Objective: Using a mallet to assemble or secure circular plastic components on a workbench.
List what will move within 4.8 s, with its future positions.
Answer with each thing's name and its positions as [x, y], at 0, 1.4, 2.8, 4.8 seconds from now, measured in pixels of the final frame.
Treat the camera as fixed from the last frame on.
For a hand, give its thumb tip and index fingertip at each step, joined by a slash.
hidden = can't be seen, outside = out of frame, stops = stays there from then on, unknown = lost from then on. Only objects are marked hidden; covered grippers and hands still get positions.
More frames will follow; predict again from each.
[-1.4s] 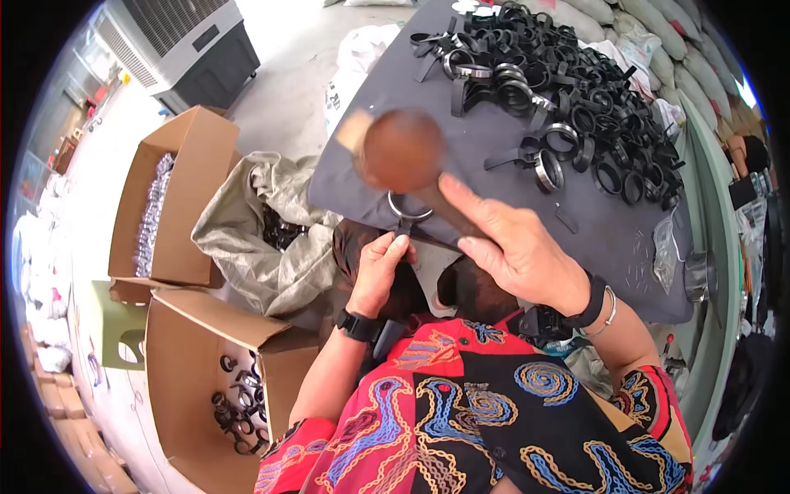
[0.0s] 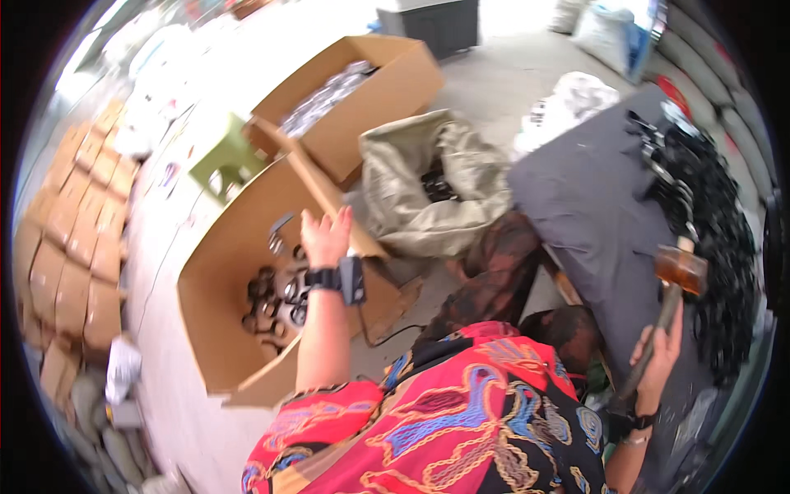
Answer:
amber-headed mallet with wooden handle: [680, 269] [627, 216] [639, 240] [666, 252]
left hand: [304, 208]/[314, 216] [539, 256]/[539, 267] [540, 258]/[539, 270] [314, 200]/[328, 204]
right hand: [657, 324]/[675, 294] [621, 297]/[632, 255] [613, 324]/[634, 280] [645, 308]/[664, 281]

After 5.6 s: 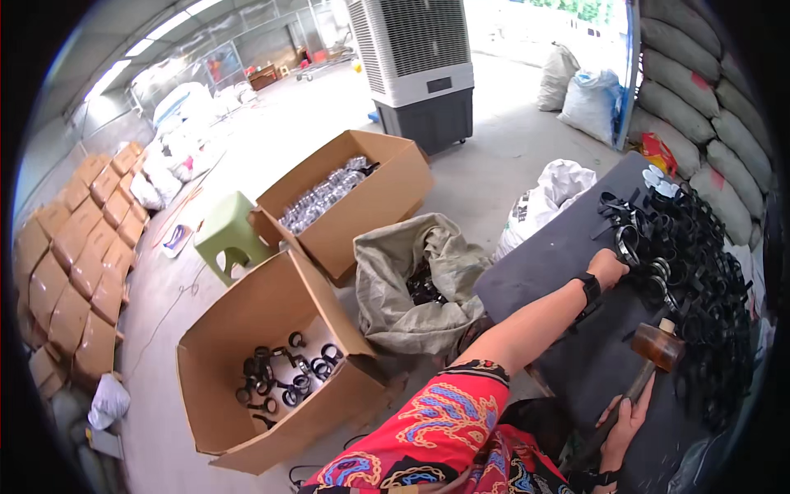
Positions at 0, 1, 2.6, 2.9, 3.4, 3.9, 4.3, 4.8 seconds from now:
amber-headed mallet with wooden handle: [657, 346] [634, 337] [618, 327] [617, 327] [607, 328] [621, 327] [622, 334] [619, 320]
black handled ring with metal band: [627, 256] [535, 325] [528, 314] [526, 315] [530, 319] [538, 313] [544, 316] [537, 309]
left hand: [623, 271]/[618, 272] [493, 358]/[500, 350] [488, 346]/[497, 333] [491, 347]/[495, 332] [500, 348]/[500, 355] [520, 336]/[518, 347] [518, 341]/[515, 353] [498, 343]/[501, 340]
right hand: [625, 396]/[652, 369] [601, 395]/[628, 363] [589, 392]/[617, 353] [587, 394]/[616, 354] [586, 396]/[606, 361] [607, 386]/[627, 350] [599, 398]/[622, 360] [593, 385]/[620, 347]

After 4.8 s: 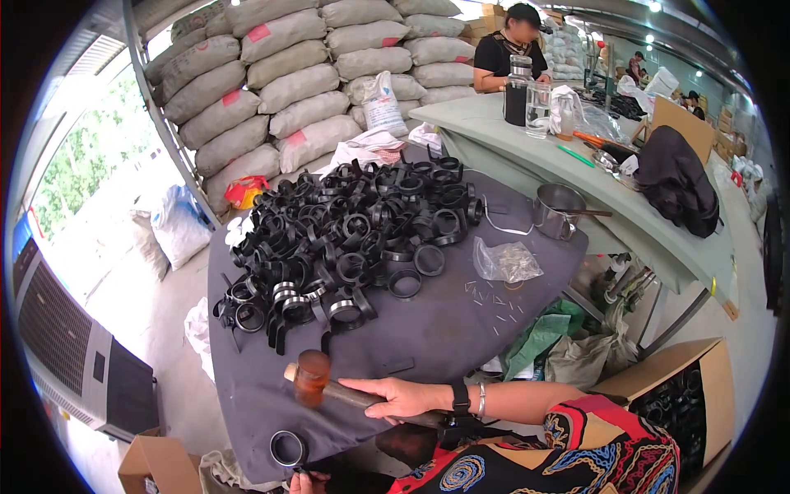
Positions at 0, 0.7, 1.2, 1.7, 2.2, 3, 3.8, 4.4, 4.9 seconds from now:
amber-headed mallet with wooden handle: [311, 378] [308, 379] [302, 384] [313, 382] [308, 380] [308, 382] [264, 402] [289, 404] [295, 398]
black handled ring with metal band: [288, 447] [291, 447] [296, 449] [304, 446] [299, 445] [300, 445] [309, 442] [300, 443] [300, 441]
left hand: [320, 480]/[318, 477] [324, 480]/[324, 477] [320, 477]/[331, 479] [321, 473]/[331, 474] [329, 479]/[331, 478] [316, 470]/[325, 483] [329, 470]/[340, 471] [314, 470]/[327, 474] [313, 468]/[322, 470]
right hand: [371, 414]/[341, 378] [366, 412]/[339, 380] [361, 415]/[333, 384] [372, 413]/[345, 384] [366, 414]/[339, 382] [367, 416]/[343, 385] [327, 424]/[296, 397] [346, 435]/[316, 403] [349, 431]/[320, 398]

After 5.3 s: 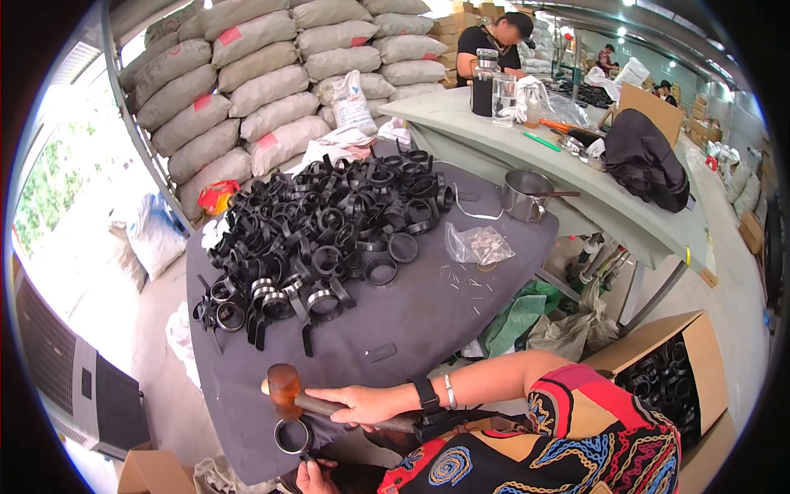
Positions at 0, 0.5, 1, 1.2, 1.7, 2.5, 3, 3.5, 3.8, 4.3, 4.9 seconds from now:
amber-headed mallet with wooden handle: [284, 390] [285, 385] [271, 359] [269, 385] [310, 417] [252, 438] [229, 376] [266, 355] [331, 310] [357, 285] [361, 282]
black handled ring with metal band: [293, 435] [293, 430] [299, 422] [298, 426] [297, 431] [302, 429] [299, 428] [250, 471] outside hidden hidden
black handled ring with metal band: [322, 303] [322, 303] [322, 303] [322, 303] [322, 303] [322, 303] [322, 303] [322, 303] [322, 303] [322, 303] [300, 364]
left hand: [308, 462]/[323, 463] [311, 458]/[324, 458] [321, 449]/[333, 453] [321, 453]/[333, 457] [321, 455]/[333, 458] [322, 450]/[334, 454] [322, 454]/[335, 455] outside unknown
right hand: [340, 419]/[308, 388] [340, 414]/[309, 382] [336, 392]/[305, 357] [335, 405]/[298, 388] [374, 428]/[331, 411] [315, 436]/[275, 426] [297, 394]/[266, 369] [331, 388]/[304, 355] [377, 352]/[360, 319] [386, 337]/[377, 309] [387, 339]/[379, 309]

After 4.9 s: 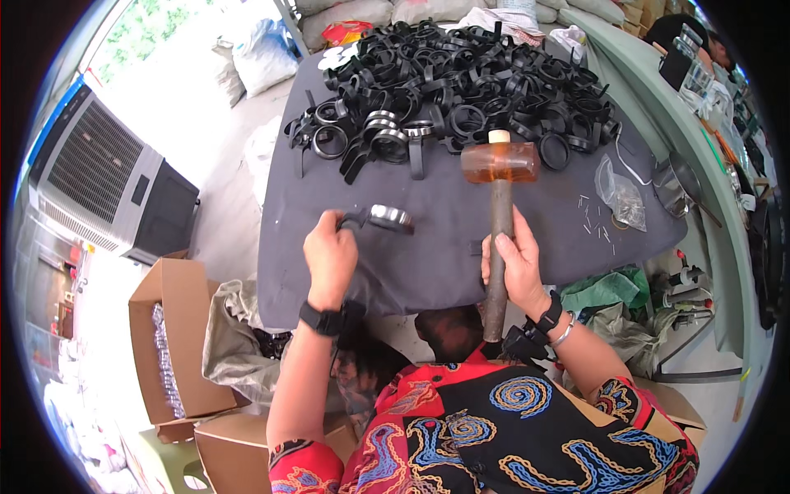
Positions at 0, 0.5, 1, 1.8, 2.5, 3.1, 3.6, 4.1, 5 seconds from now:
amber-headed mallet with wooden handle: [500, 162] [414, 181] [312, 186] [390, 219] [311, 304] [310, 172] [374, 275] [451, 175] [473, 176]
black handled ring with metal band: [390, 219] [352, 298] [347, 294] [346, 293] [349, 287] [345, 292] [337, 302] [234, 450] hidden
left hand: [339, 231]/[341, 218] [352, 327]/[362, 333] [368, 322]/[375, 331] [367, 322]/[375, 331] [370, 322]/[379, 332] [369, 321]/[378, 329] [367, 324]/[374, 334] [231, 440]/[238, 422] [374, 166]/[372, 162]
right hand: [499, 237]/[504, 200] [457, 261]/[446, 214] [392, 286]/[362, 233] [449, 306]/[425, 255] [388, 332]/[342, 301] [384, 246]/[362, 185] [437, 311]/[410, 273] [486, 243]/[486, 198] [479, 262]/[477, 221]

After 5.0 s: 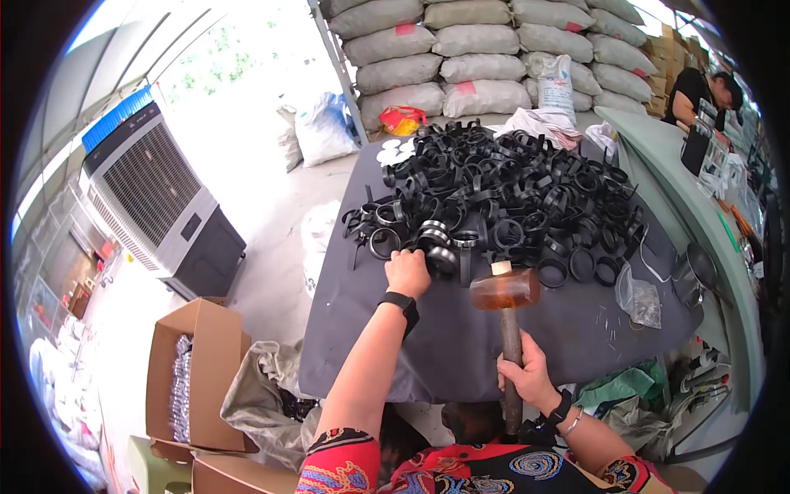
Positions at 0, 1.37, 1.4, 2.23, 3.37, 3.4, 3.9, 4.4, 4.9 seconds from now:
amber-headed mallet with wooden handle: [505, 290] [386, 359] [388, 361] [392, 330] [421, 387] [420, 390] [335, 359] [357, 281] [408, 332]
black handled ring with metal band: [441, 259] [402, 396] [402, 395] [384, 378] [382, 384] stops
left hand: [419, 268]/[417, 263] [388, 413]/[390, 417] [391, 415]/[397, 422] [400, 403]/[410, 411] stops
right hand: [501, 365]/[504, 329] [443, 411]/[424, 365] [443, 411]/[424, 366] [440, 381]/[423, 342] [472, 422]/[450, 386] [469, 428]/[445, 395] [407, 398]/[371, 367] [415, 352]/[399, 300] [450, 388]/[439, 348]

